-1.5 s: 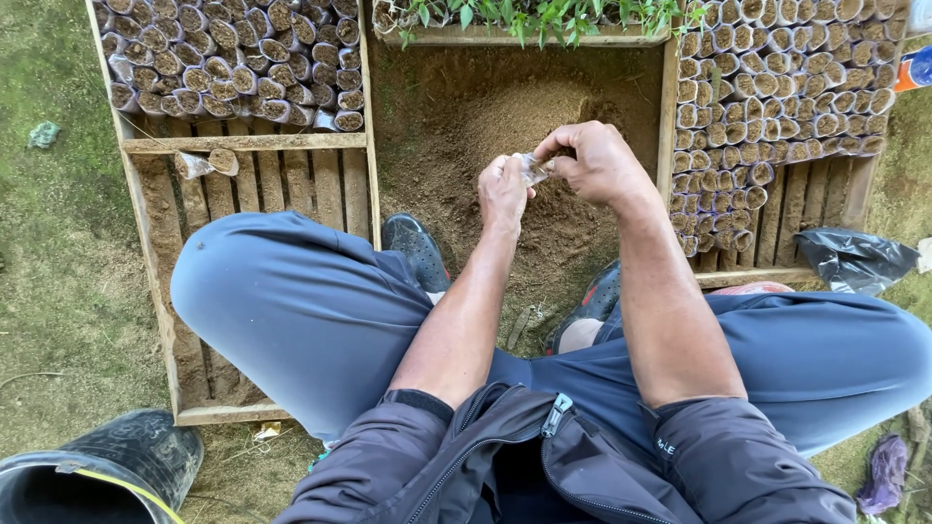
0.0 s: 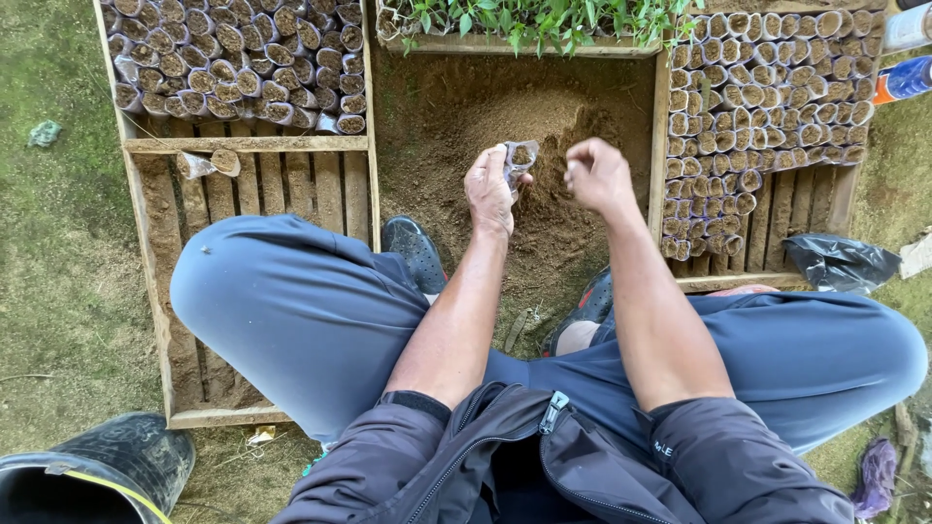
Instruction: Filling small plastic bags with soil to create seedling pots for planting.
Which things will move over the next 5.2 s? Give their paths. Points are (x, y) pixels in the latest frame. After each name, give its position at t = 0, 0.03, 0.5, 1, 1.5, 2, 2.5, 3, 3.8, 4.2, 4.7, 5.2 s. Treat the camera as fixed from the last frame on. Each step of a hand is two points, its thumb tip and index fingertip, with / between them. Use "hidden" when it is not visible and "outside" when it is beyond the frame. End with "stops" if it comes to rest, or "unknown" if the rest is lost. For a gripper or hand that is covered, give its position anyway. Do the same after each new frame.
left hand: (500, 146)/(510, 152) (498, 146)/(508, 152) (488, 149)/(497, 151) (496, 153)/(506, 160) (513, 154)/(521, 159) (512, 152)/(521, 157) (510, 147)/(518, 155) (507, 144)/(515, 156) (509, 147)/(518, 153) (505, 138)/(521, 142) (495, 136)/(532, 140) (494, 133)/(529, 149)
right hand: (573, 168)/(566, 161) (568, 177)/(564, 171) (530, 184)/(548, 175) (563, 166)/(557, 158) (555, 159)/(540, 152) (559, 163)/(537, 154) (537, 181)/(535, 171) (529, 178)/(532, 173) (521, 178)/(518, 161) (524, 173)/(530, 172) (520, 167)/(526, 166) (535, 169)/(534, 164)

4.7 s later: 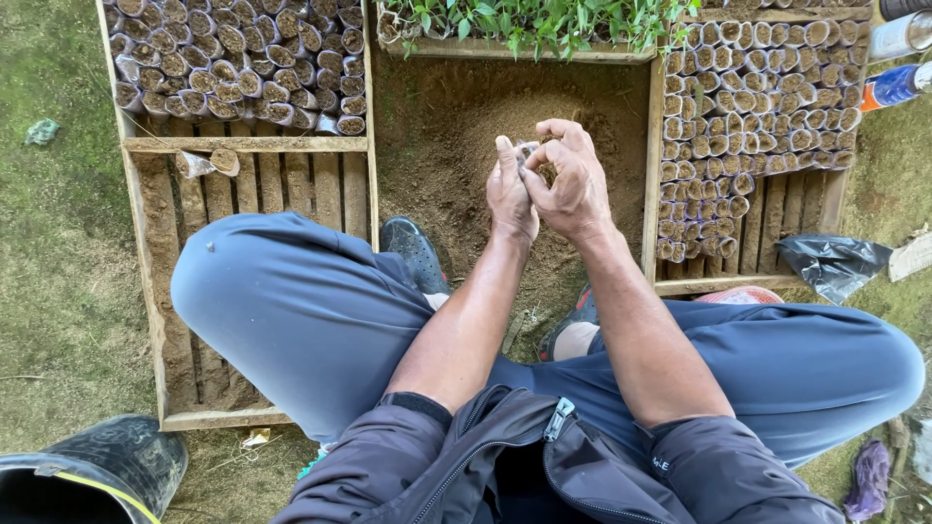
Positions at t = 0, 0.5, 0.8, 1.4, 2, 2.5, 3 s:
right hand: (525, 172)/(532, 171) (540, 174)/(540, 169) (532, 163)/(541, 166) (535, 180)/(541, 177) (526, 176)/(534, 174) (532, 187)/(538, 176) (537, 191)/(529, 174)

